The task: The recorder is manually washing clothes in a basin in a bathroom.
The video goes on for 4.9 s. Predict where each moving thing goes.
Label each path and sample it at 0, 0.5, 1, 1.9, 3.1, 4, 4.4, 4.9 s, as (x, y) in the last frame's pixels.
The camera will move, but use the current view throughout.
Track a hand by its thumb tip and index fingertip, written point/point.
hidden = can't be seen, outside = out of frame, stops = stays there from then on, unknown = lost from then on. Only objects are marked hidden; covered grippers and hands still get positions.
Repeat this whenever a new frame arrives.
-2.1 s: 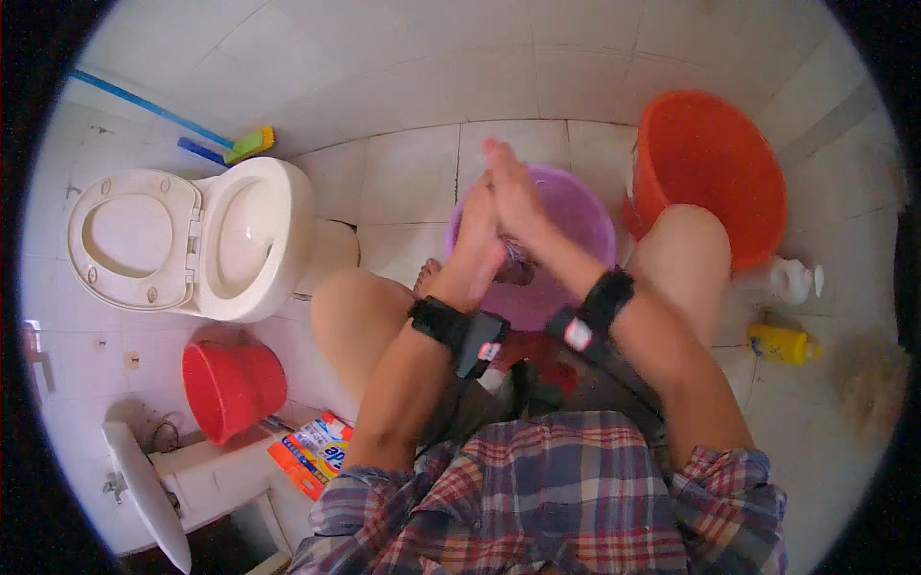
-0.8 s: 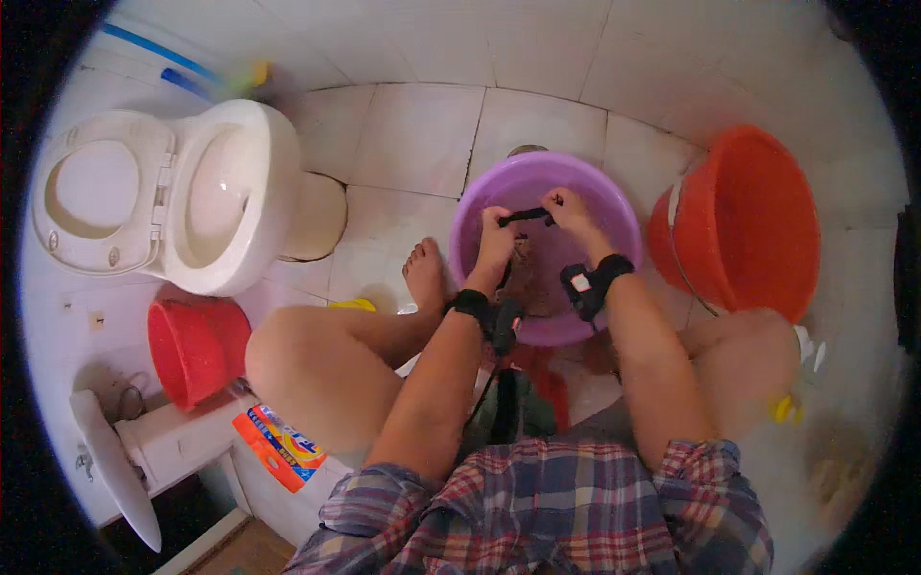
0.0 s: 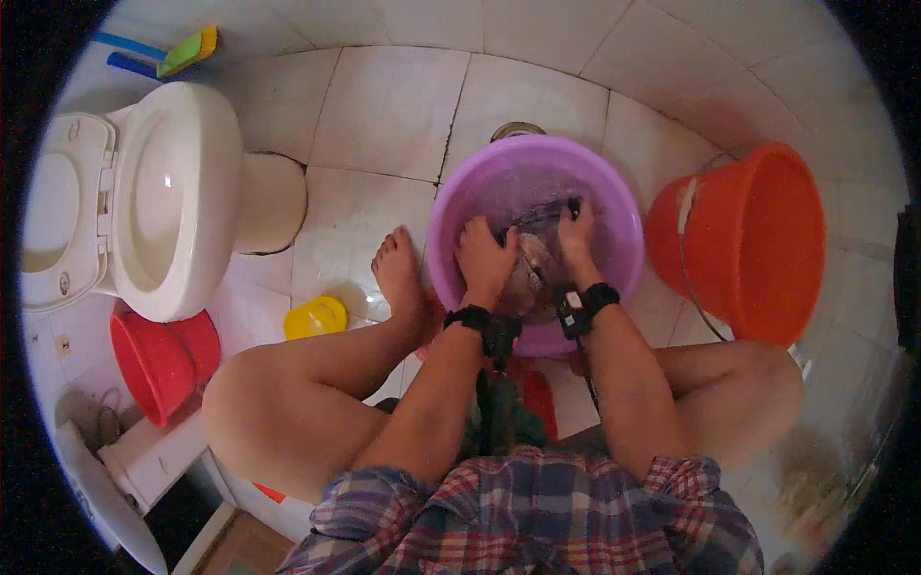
pink underwear with black trim: (535, 230) (518, 251) (550, 234) (546, 266) (567, 277) (523, 255) (522, 241) (521, 215)
left hand: (519, 234)/(489, 216) (499, 237)/(498, 225) (488, 199)/(565, 210) (535, 196)/(576, 193) (551, 208)/(588, 214) (516, 209)/(563, 188) (492, 162)/(543, 161) (472, 157)/(554, 156)
right hand: (552, 212)/(560, 197) (546, 236)/(567, 229) (618, 199)/(599, 177) (533, 260)/(546, 230) (574, 201)/(578, 192) (507, 293)/(535, 271) (535, 177)/(543, 146) (564, 173)/(574, 153)

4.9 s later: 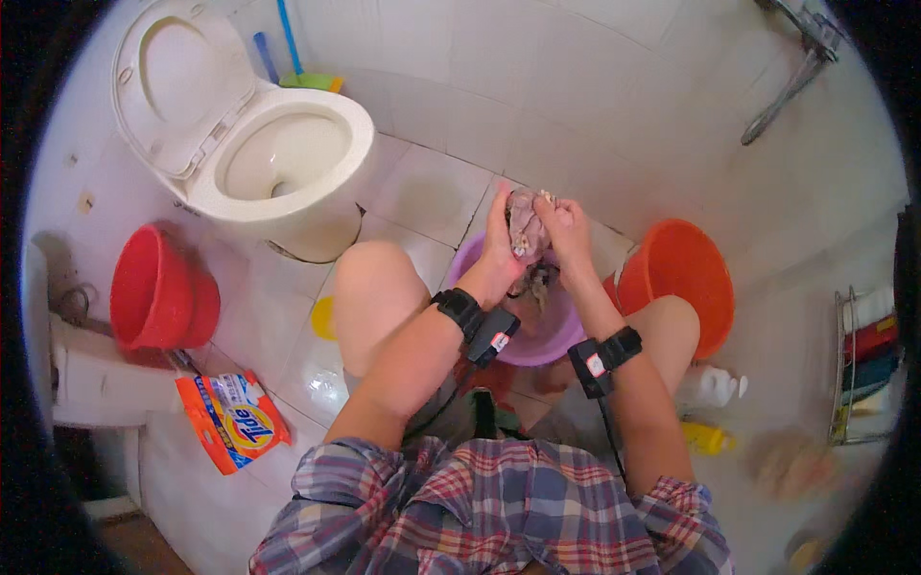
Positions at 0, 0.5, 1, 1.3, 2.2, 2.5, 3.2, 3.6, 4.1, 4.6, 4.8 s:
pink underwear with black trim: (527, 224) (516, 212) (505, 232) (513, 242) (490, 234) (498, 230) (482, 233) (452, 232) (492, 241) (455, 276) (468, 274)
left hand: (515, 190)/(545, 196) (494, 180)/(520, 180) (497, 198)/(520, 198) (504, 204)/(527, 210) (481, 191)/(499, 194) (474, 186)/(500, 194) (445, 212)/(473, 216) (430, 212)/(452, 214) (454, 222)/(484, 230) (439, 247)/(460, 246) (441, 250)/(463, 248)
right hand: (547, 204)/(551, 207) (549, 191)/(537, 183) (512, 199)/(514, 198) (530, 193)/(523, 205) (523, 185)/(500, 191) (517, 187)/(502, 188) (505, 192)/(489, 196) (452, 228)/(461, 221) (527, 199)/(509, 203) (499, 275)/(490, 285) (450, 392)/(449, 385)

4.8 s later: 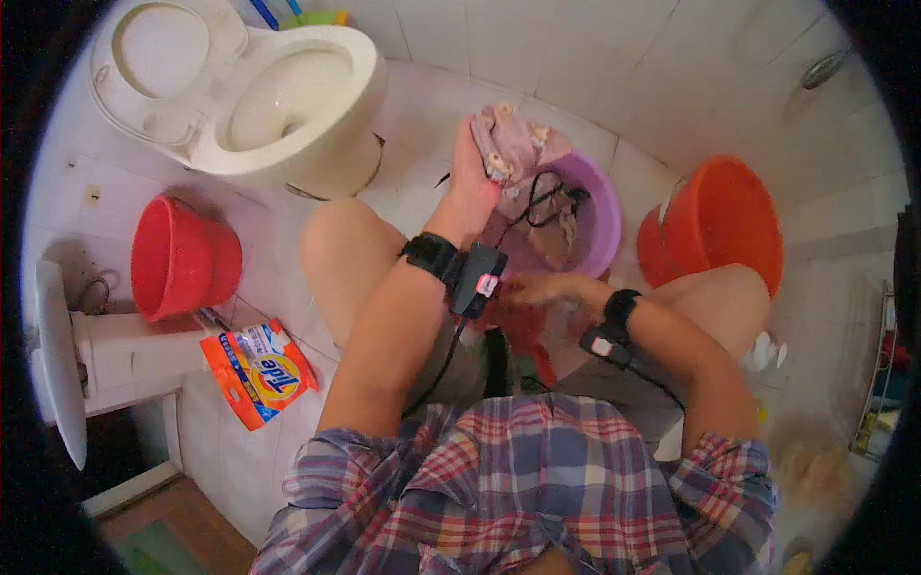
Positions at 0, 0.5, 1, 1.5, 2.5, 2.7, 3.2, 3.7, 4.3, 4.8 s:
pink underwear with black trim: (514, 145) (507, 141) (487, 170) (432, 138) (424, 178) (428, 183) (485, 204) (501, 266) (477, 252) (513, 231)
purple plastic basin: (544, 226) (544, 226) (544, 226) (553, 190) (506, 219) (504, 216) (496, 232) stops
small red stool: hidden (478, 402) (515, 425) (598, 313) stops
left hand: (478, 120)/(503, 117) (473, 117)/(499, 111) (452, 152)/(470, 142) (389, 132)/(406, 116) (371, 181)/(386, 163) (378, 193)/(391, 172) (455, 183)/(467, 171) (469, 279)/(479, 276) (468, 239)/(480, 234) (480, 227)/(494, 216)
right hand: (506, 301)/(503, 295) (483, 411)/(472, 398) (487, 395)/(477, 382) (550, 267)/(548, 257) (476, 306)/(478, 297) (472, 290)/(467, 288) (476, 157)/(476, 161) (487, 247)/(485, 225) (479, 250)/(474, 234) (487, 208)/(490, 205)

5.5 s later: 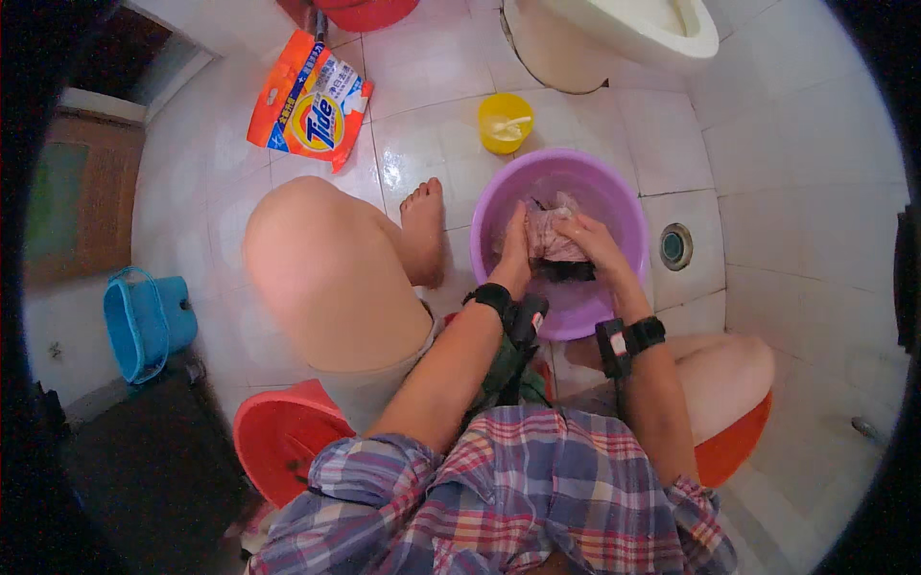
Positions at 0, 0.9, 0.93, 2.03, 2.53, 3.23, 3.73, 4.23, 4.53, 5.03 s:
pink underwear with black trim: (554, 239) (553, 243) (546, 242) (576, 233) (599, 259) (602, 257) (609, 252) (600, 242) (585, 235) (627, 181)
left hand: (521, 203)/(539, 214) (546, 203)/(570, 219) (546, 206)/(567, 219) (558, 195)/(574, 205) (580, 216)/(597, 225) (629, 247)/(638, 250) (642, 265)/(636, 250) (621, 252)/(612, 242) (606, 259)/(593, 248) (639, 157)/(640, 162)
right hand: (561, 226)/(554, 224) (581, 225)/(581, 217) (575, 227)/(577, 218) (577, 234)/(587, 230) (594, 218)/(601, 228) (602, 200)/(591, 184) (589, 204)/(570, 188) (584, 201)/(574, 200) (585, 205)/(578, 200) (664, 130)/(633, 127)

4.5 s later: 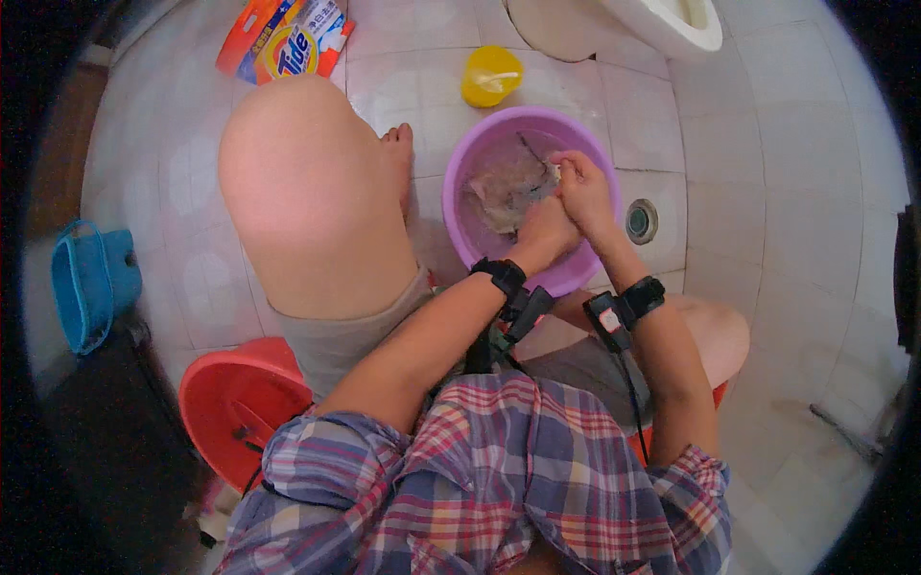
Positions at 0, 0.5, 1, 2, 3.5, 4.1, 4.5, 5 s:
pink underwear with black trim: (563, 194) (625, 139) (622, 75) (710, 127) hidden hidden hidden hidden
pink underwear with black trim: (508, 194) (508, 194) (508, 194) (508, 194) (560, 200) (550, 197) (525, 186) (568, 194)
left hand: (582, 218)/(568, 207) (643, 118)/(638, 124) (571, 15)/(576, 12) (583, 35)/(568, 35) (528, 134)/(532, 144) (541, 179)/(561, 182) (533, 177)/(552, 184) (536, 165)/(560, 181)
right hand: (566, 165)/(558, 159) (670, 98)/(634, 93) (690, 110)/(671, 89) (801, 160)/(796, 141) (571, 201)/(568, 196) (542, 204)/(551, 201) (537, 197)/(542, 188) (587, 173)/(569, 169)

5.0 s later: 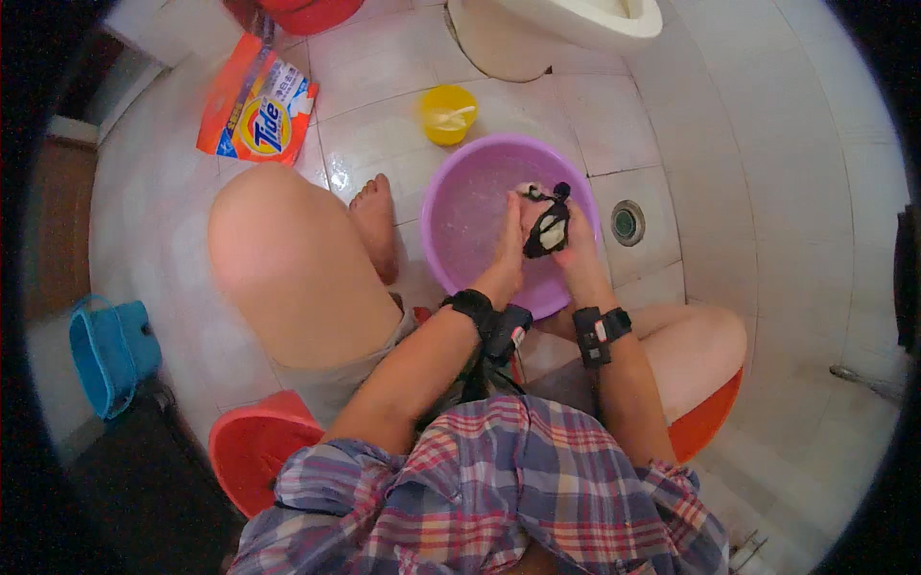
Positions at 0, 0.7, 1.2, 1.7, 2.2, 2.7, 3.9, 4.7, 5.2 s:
pink underwear with black trim: (544, 220) (523, 232) (524, 232) (555, 236) (558, 238) (552, 229) (515, 219) (528, 223) (499, 227)
left hand: (510, 196)/(538, 207) (510, 193)/(527, 199) (508, 198)/(527, 209) (584, 247)/(576, 242) (586, 264)/(564, 258) (564, 254)/(547, 246) (478, 207)/(479, 210) (484, 214)/(476, 222) (478, 230)/(457, 213)
right hand: (562, 195)/(545, 194) (540, 217)/(529, 199) (538, 209)/(533, 206) (553, 198)/(543, 195) (563, 178)/(556, 200) (558, 180)/(550, 204) (551, 206)/(549, 218) (562, 201)/(564, 201) (526, 230)/(544, 219)

